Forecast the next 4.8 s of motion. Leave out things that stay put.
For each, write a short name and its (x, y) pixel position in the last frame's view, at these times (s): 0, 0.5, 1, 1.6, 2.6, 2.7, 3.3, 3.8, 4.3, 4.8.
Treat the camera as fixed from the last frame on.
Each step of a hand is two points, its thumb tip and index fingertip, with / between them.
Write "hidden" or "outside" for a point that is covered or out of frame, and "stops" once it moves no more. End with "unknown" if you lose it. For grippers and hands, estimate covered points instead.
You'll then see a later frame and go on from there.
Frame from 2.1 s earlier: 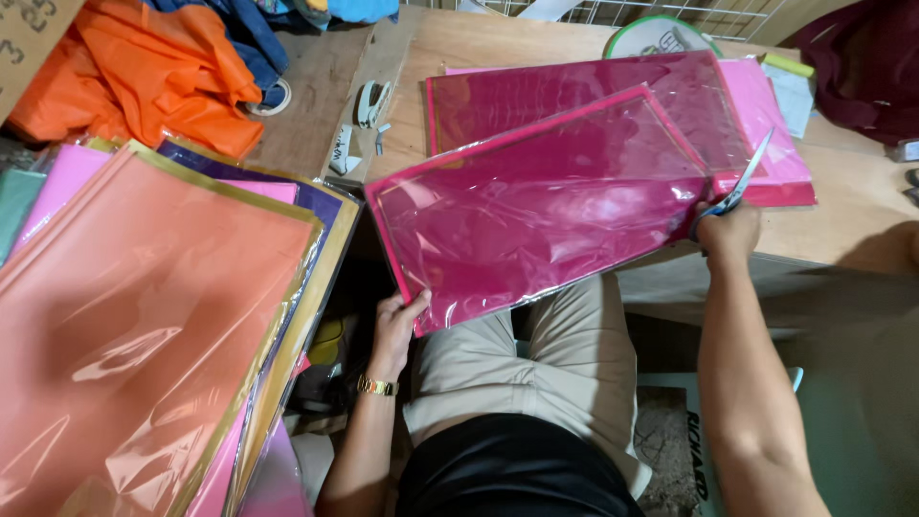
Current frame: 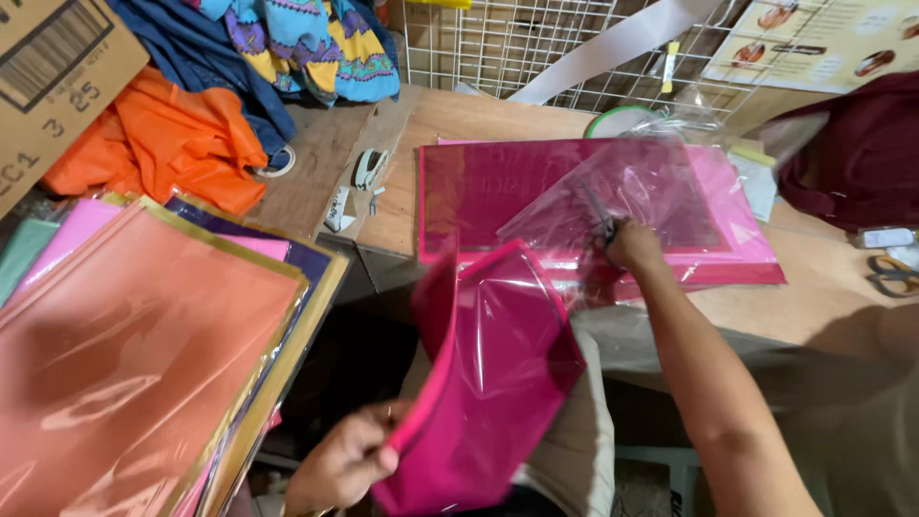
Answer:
blue-handled scissors: (602, 220) (603, 223) (634, 253) (666, 319) (513, 258) (519, 262) stops
stack of magenta wrapping sheets: (481, 381) (308, 328) (575, 80) (563, 244) (541, 213) (540, 219) (550, 212) (560, 215) (540, 211) (545, 212)
clear plastic sleeve: (617, 208) (569, 237) (550, 268) hidden hidden hidden hidden hidden hidden hidden
left hand: (387, 450)/(385, 463) (89, 326)/(80, 349) outside (472, 327)/(487, 333) (473, 326)/(472, 291) (469, 317)/(461, 283) (480, 298)/(475, 280) (488, 297)/(477, 279) (481, 298)/(470, 280) (481, 288)/(471, 277)
right hand: (598, 239)/(614, 226) (580, 219)/(587, 238) (615, 248)/(616, 250) (643, 297)/(653, 298) (481, 277)/(496, 278) (487, 277)/(502, 276) (491, 270)/(499, 268) (487, 276)/(500, 277) stops

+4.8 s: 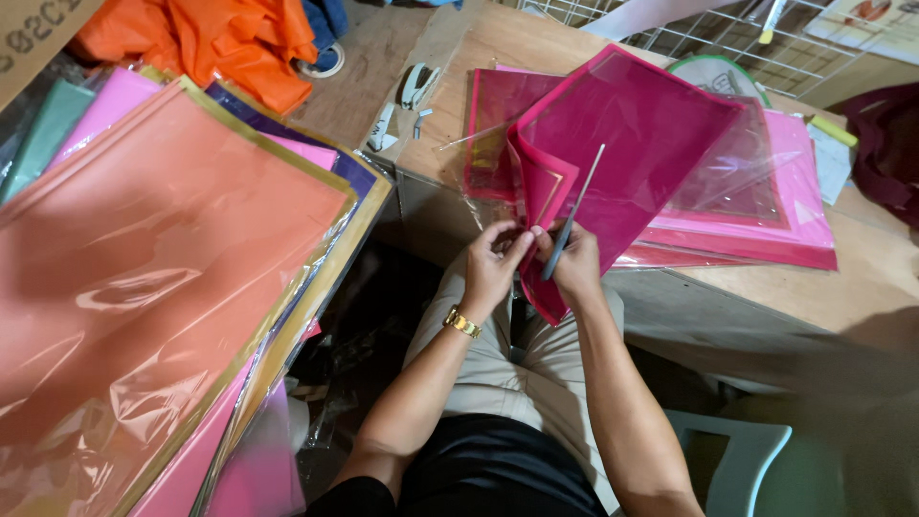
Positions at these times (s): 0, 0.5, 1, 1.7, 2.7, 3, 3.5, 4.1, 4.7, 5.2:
blue-handled scissors: (573, 215) (566, 213) (566, 210) (567, 214) (641, 245) (775, 311) (721, 308) (717, 296) (685, 327) (623, 284)
stack of magenta wrapping sheets: (615, 165) (633, 167) (617, 167) (608, 165) (594, 180) (631, 183) (593, 190) (617, 192) (611, 212) (648, 204)
left hand: (532, 237)/(521, 224) (526, 231)/(526, 225) (532, 241)/(524, 224) (526, 241)/(506, 219) (518, 248)/(519, 226) (580, 318)/(615, 308) (597, 315)/(584, 320) (562, 154)/(548, 157) (630, 91)/(647, 58) (529, 292)/(551, 271)
right hand: (535, 229)/(546, 229) (537, 227)/(542, 214) (535, 227)/(539, 223) (530, 222)/(539, 225) (596, 227)/(604, 218) (709, 276)/(729, 279) (725, 277)/(744, 281) (677, 281)/(685, 285) (648, 319)/(656, 312) (597, 281)/(613, 262)

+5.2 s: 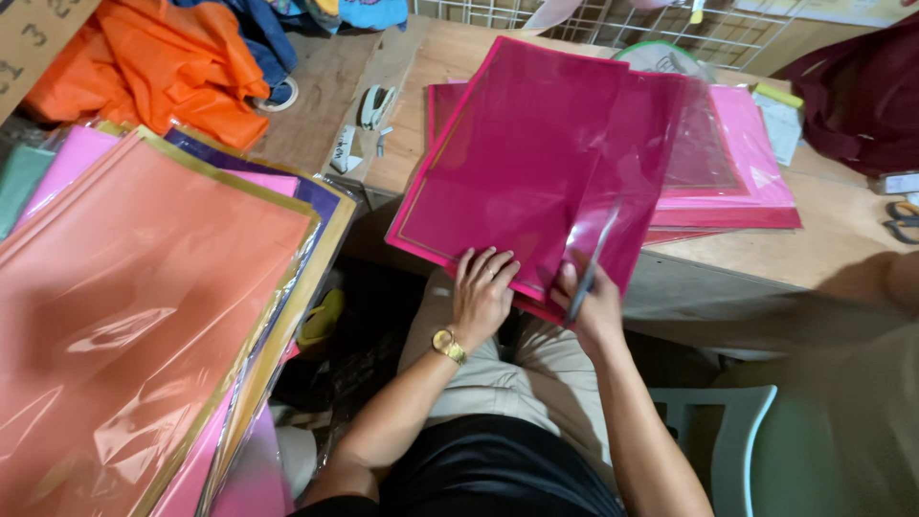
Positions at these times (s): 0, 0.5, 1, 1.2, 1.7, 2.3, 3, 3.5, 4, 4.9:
blue-handled scissors: (592, 267) (580, 268) (483, 215) (482, 215) (493, 214) (491, 212) (737, 210) (639, 236) (602, 251) (649, 306)
stack of magenta wrapping sheets: (603, 187) (558, 180) (559, 181) (555, 180) (560, 174) (556, 171) (554, 181) (551, 181) (550, 179) (564, 195)
left hand: (504, 288)/(521, 264) (411, 240)/(407, 240) (446, 233)/(439, 226) (453, 235)/(445, 224) (462, 232)/(451, 222) (464, 236)/(449, 223) (551, 297)/(590, 288) (548, 295)/(538, 295) (519, 289)/(523, 277) (502, 18)/(515, 8)
right hand: (566, 267)/(580, 248) (548, 286)/(566, 253) (457, 243)/(464, 222) (453, 236)/(458, 222) (461, 229)/(467, 227) (458, 228)/(465, 224) (689, 196)/(709, 203) (616, 228)/(617, 243) (574, 242)/(579, 245) (624, 304)/(627, 300)

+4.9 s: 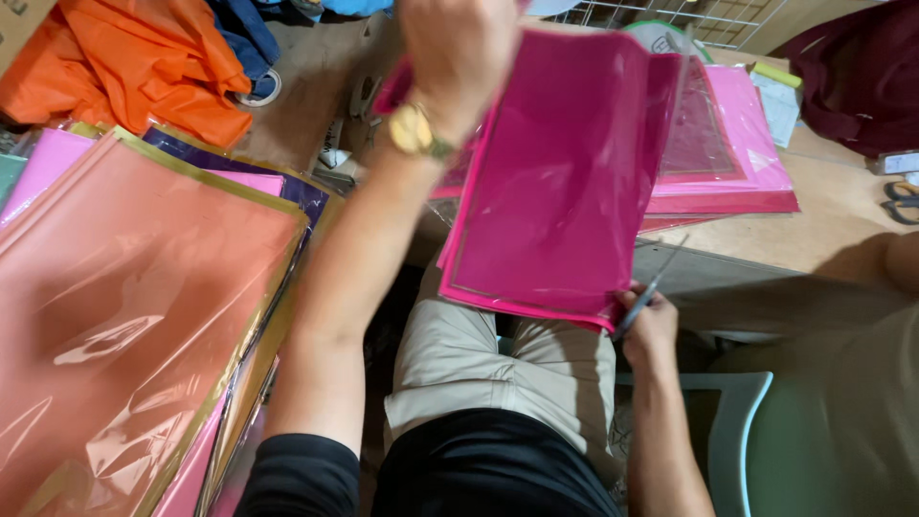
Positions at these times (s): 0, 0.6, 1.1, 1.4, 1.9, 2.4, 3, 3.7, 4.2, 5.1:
blue-handled scissors: (648, 292) (626, 263) (614, 244) (611, 256) (545, 245) (541, 225) (543, 222) (540, 221) (751, 205) (691, 213)
stack of magenta wrapping sheets: (560, 180) (551, 184) (548, 169) (541, 165) (554, 170) (557, 172) (558, 170) (555, 169) (546, 176) (540, 180)
left hand: outside (548, 294)/(570, 270) (443, 268)/(485, 318) (442, 273)/(428, 286) (488, 251)/(485, 254) (511, 259)/(500, 244) (511, 254)/(498, 238) (512, 256)/(497, 242) (410, 250)/(409, 249) (567, 319)/(550, 286)
right hand: (623, 289)/(625, 285) (593, 244)/(601, 251) (581, 239)/(595, 227) (579, 251)/(591, 238) (508, 261)/(523, 238) (507, 241)/(516, 233) (510, 240)/(515, 233) (507, 239)/(513, 233) (701, 193)/(713, 203) (660, 214)/(688, 213)

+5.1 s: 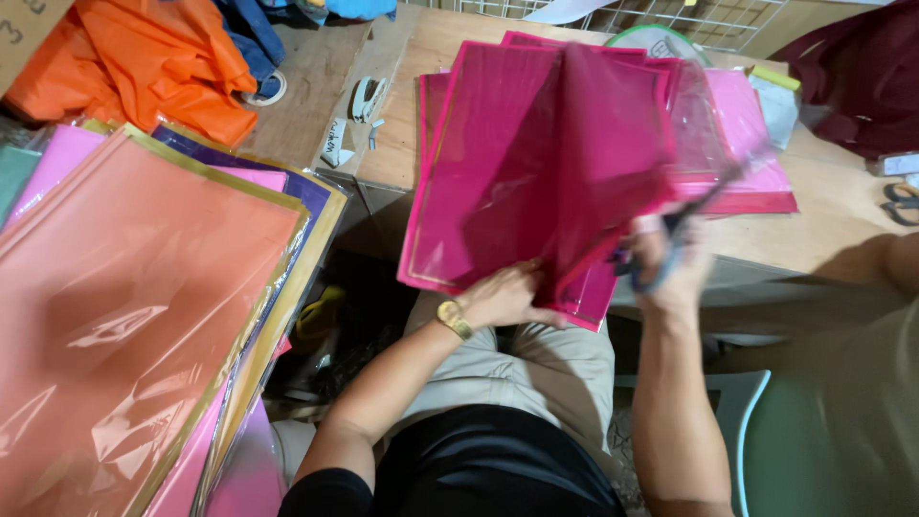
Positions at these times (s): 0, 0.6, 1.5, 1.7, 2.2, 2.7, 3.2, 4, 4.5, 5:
blue-handled scissors: (686, 211) (618, 238) (656, 305) (617, 278) (575, 271) (592, 257) (600, 344) (603, 329) (608, 329) (609, 324)
stack of magenta wrapping sheets: (538, 180) (544, 175) (570, 207) (604, 192) (608, 185) (616, 196) (614, 187) stops
magenta wrapping sheet: hidden hidden hidden (491, 89) (507, 192) (507, 190) (501, 141) (503, 144) (503, 144) (507, 151)
left hand: (564, 317)/(548, 285) (543, 318)/(528, 308) unknown
right hand: (656, 212)/(684, 212) (583, 238)/(587, 243) (630, 299)/(641, 291) (597, 276)/(605, 282) (549, 282)/(563, 261) (563, 267)/(576, 240) (655, 367)/(561, 356) (643, 345)/(561, 340) (651, 345)/(570, 341) (653, 337)/(578, 338)

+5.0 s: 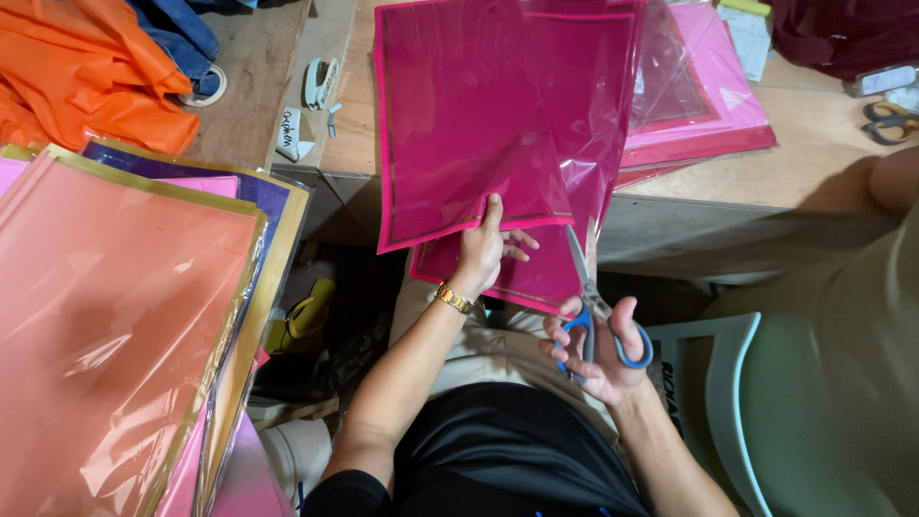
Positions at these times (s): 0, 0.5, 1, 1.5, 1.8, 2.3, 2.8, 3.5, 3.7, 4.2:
blue-handled scissors: (590, 290) (585, 263) (574, 267) (547, 234) (536, 233) (527, 232) (530, 212) (527, 156) (534, 109) (737, 69)
magenta wrapping sheet: (467, 122) (468, 134) (456, 129) (430, 128) (419, 130) (413, 134) (441, 144) (439, 169) (437, 181) (465, 180)
left hand: (494, 193)/(507, 203) (489, 230)/(499, 239) (482, 233)/(498, 264) (465, 232)/(477, 267) (455, 233)/(467, 266) (455, 244)/(471, 263) (458, 264)/(474, 282) (465, 303)/(477, 311) (459, 333)/(469, 344) (456, 297)/(464, 332)
right hand: (636, 297)/(561, 308) (625, 266)/(554, 271) (599, 268)/(543, 277) (572, 238)/(524, 259) (555, 229)/(516, 252) (545, 222)/(510, 249) (545, 203)/(514, 232) (540, 146)/(512, 175) (555, 97)/(527, 125) (708, 46)/(686, 89)

